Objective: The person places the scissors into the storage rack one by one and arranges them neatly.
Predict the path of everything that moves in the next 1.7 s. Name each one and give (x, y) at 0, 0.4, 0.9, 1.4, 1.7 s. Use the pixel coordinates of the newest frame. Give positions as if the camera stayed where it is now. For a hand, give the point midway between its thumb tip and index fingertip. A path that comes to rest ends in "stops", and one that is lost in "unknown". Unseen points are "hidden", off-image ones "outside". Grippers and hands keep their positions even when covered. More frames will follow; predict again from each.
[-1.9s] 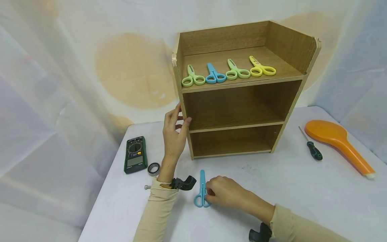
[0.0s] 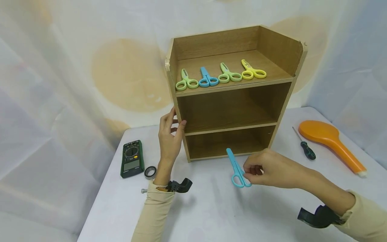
light blue scissors: (237, 171) (254, 149) (272, 111) (284, 85) (281, 78)
right hand: (245, 178) (263, 159) (283, 122) (295, 94) (292, 86)

